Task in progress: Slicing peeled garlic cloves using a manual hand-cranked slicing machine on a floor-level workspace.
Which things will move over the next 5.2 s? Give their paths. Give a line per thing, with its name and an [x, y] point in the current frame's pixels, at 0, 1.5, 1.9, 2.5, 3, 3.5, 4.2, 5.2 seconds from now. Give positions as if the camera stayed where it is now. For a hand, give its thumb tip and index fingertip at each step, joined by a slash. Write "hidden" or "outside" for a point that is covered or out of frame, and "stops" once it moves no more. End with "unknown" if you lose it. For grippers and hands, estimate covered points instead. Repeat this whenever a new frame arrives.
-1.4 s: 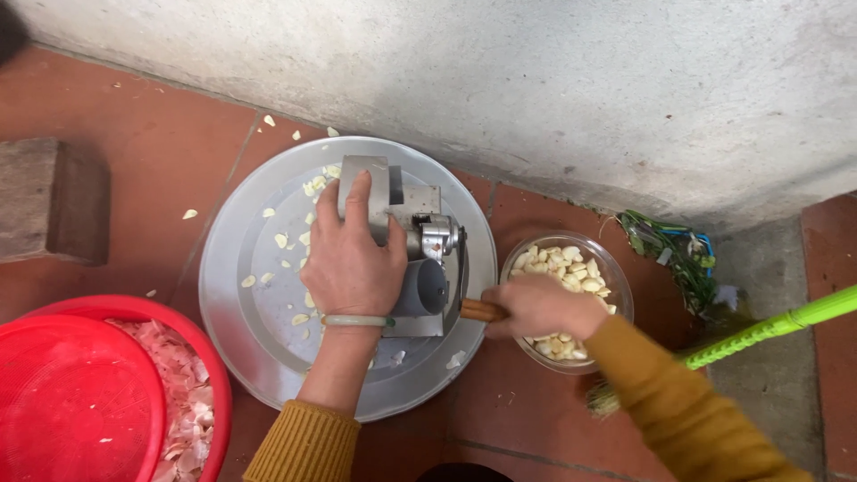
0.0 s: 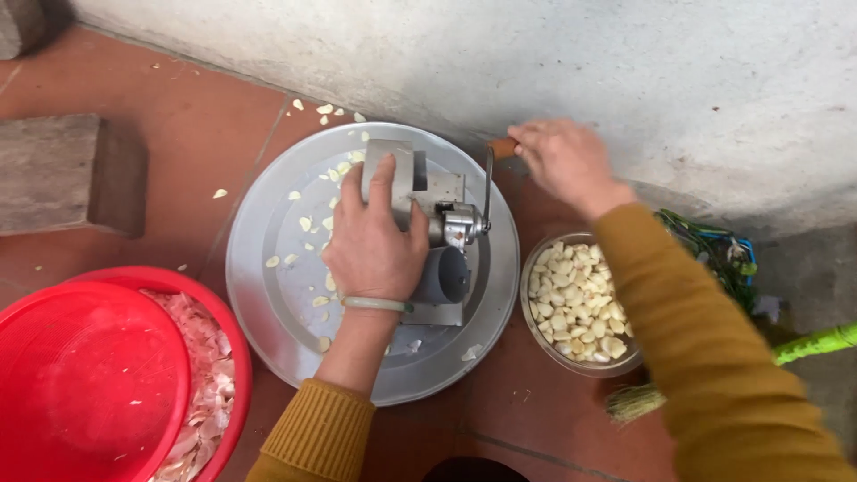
slicer crank with wooden handle: [512, 147] [518, 282] [513, 154] [504, 180] stops
handful of peeled garlic cloves: hidden hidden hidden [570, 269] [598, 309] [485, 282] [469, 271] hidden
left hand: [413, 207]/[389, 158] [416, 210]/[390, 160] [414, 209]/[390, 160] [417, 207]/[395, 158] [416, 205]/[393, 157] [417, 209]/[394, 161] [418, 206]/[393, 157] [372, 211]/[330, 171]
right hand: [518, 149]/[512, 137] [517, 294]/[506, 268] [507, 173]/[504, 144] [534, 279]/[556, 251] [594, 285]/[602, 276] [481, 302]/[459, 256] [503, 254]/[493, 222] [402, 367]/[395, 352]

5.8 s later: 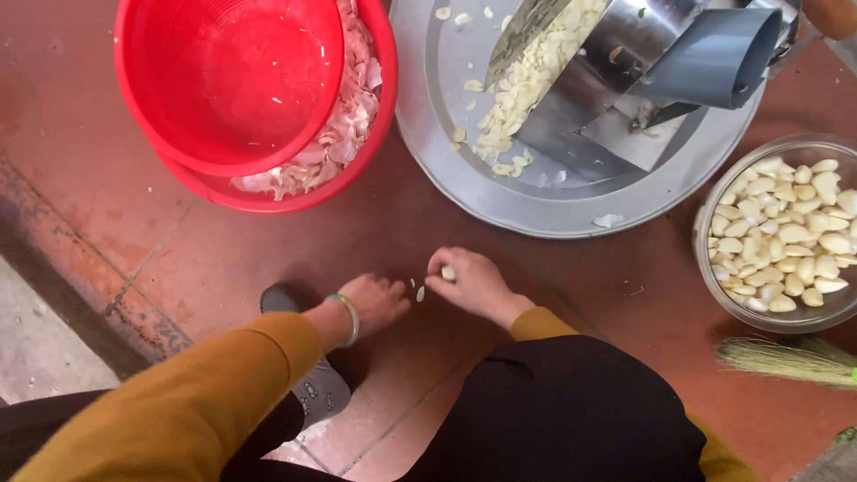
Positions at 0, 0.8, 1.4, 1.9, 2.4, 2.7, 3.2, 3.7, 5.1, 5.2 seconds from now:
slicer crank with wooden handle: [833, 16] [833, 16] [833, 16] [833, 16] [833, 16] [833, 16] [833, 16] [833, 16] [713, 132] [769, 105]
left hand: [390, 308]/[392, 305] [414, 245]/[418, 237] outside outside outside/[468, 6] outside outside outside outside outside
right hand: [433, 285]/[434, 273] [436, 256]/[445, 250] outside outside outside outside outside outside [682, 157]/[693, 135] [721, 140]/[731, 131]

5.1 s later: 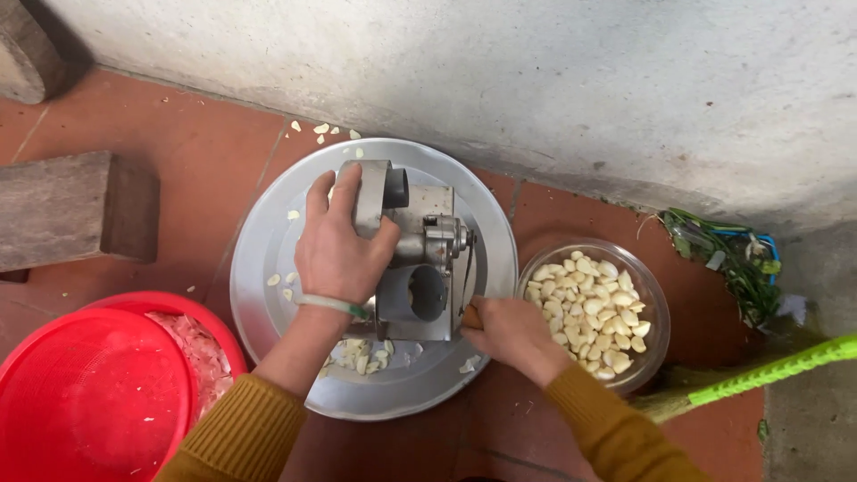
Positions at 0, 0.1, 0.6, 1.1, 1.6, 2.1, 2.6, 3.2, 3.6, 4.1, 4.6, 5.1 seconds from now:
slicer crank with wooden handle: [475, 317] [483, 307] [472, 176] [483, 296] [468, 200] [490, 238] [474, 263] [503, 175] [508, 148] stops
left hand: [385, 227]/[355, 167] [385, 226]/[356, 166] [381, 220]/[353, 162] [380, 224]/[364, 168] [381, 218]/[368, 167] [380, 221]/[370, 169] [379, 218]/[365, 167] [382, 217]/[367, 167] [382, 216]/[366, 165] [381, 219]/[365, 167] [387, 218]/[369, 168] [391, 214]/[376, 164]
right hand: [474, 331]/[478, 302] [481, 323]/[488, 306] [460, 172]/[470, 173] [480, 317]/[486, 298] [473, 229]/[468, 205] [499, 255]/[486, 228] [472, 284]/[471, 258] [502, 187]/[499, 164] [467, 271]/[464, 261] [462, 275]/[459, 258] [474, 285]/[490, 255] [537, 317]/[570, 286]

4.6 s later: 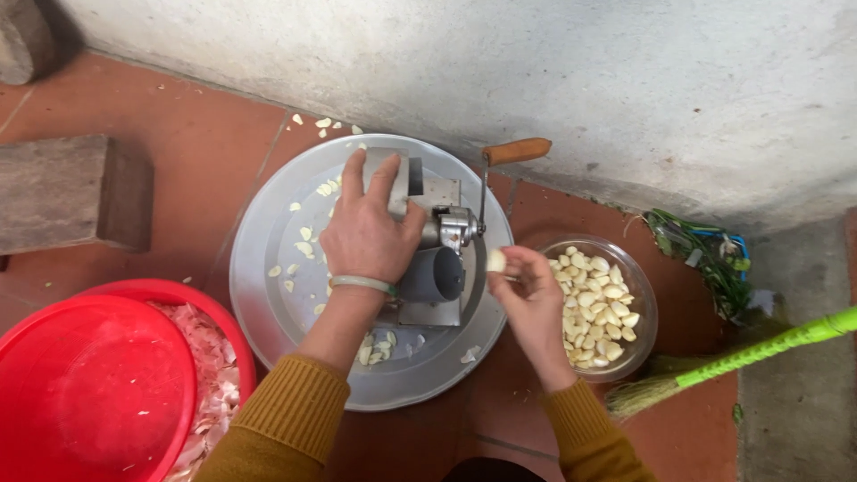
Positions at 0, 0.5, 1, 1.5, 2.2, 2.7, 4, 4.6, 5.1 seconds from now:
slicer crank with wooden handle: [517, 151] [517, 151] [517, 151] [517, 151] [517, 151] [517, 151] [489, 146] [500, 154] [485, 253]
handful of peeled garlic cloves: hidden [581, 296] [593, 300] [582, 304] [462, 252] [456, 282] [438, 276] stops
right hand: [488, 276]/[504, 247] [537, 313]/[567, 283] [572, 300]/[588, 286] [602, 273]/[581, 269] [483, 245]/[467, 238] [484, 253]/[444, 269] [495, 162]/[491, 164] [512, 167]/[509, 173] [473, 245]/[471, 249]

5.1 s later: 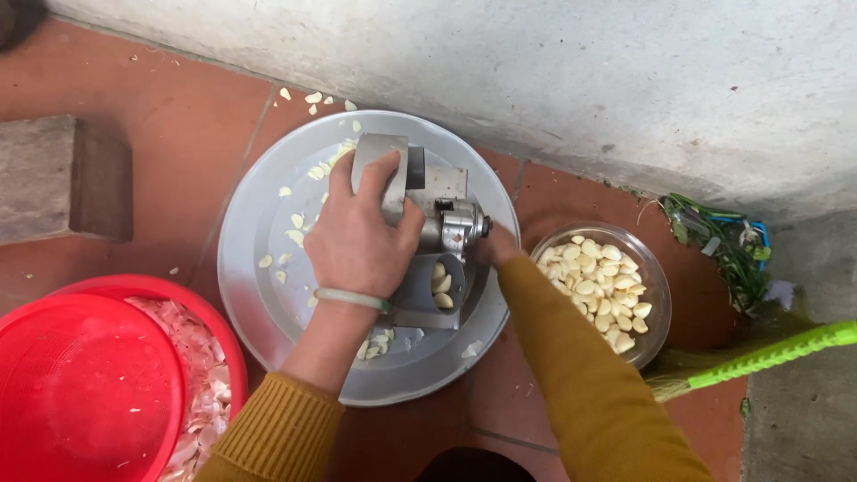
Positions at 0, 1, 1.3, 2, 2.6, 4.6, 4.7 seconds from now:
slicer crank with wooden handle: [487, 244] [492, 167] [474, 292] [491, 169] [533, 283] hidden [441, 367]
right hand: [475, 237]/[473, 239] [488, 188]/[488, 172] [471, 306]/[475, 281] [492, 188]/[495, 163] [531, 283]/[528, 252] outside outside

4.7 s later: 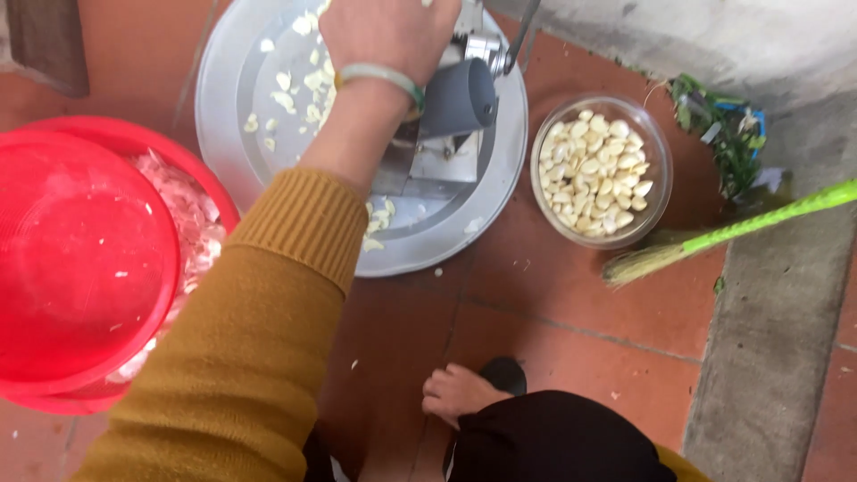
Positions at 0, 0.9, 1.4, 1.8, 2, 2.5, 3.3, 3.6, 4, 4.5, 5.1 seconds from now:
slicer crank with wooden handle: [530, 11] [530, 11] [530, 11] [530, 11] [530, 11] [530, 11] outside [511, 73] [557, 59] [515, 64] outside
right hand: [434, 402]/[430, 403] [441, 377]/[441, 374] [448, 399]/[446, 394] [434, 268]/[428, 259] [491, 202]/[484, 190] [561, 209]/[573, 219] [530, 22]/[517, 27] [481, 100]/[482, 111] [522, 135]/[528, 136] [485, 114]/[482, 96] [534, 10]/outside

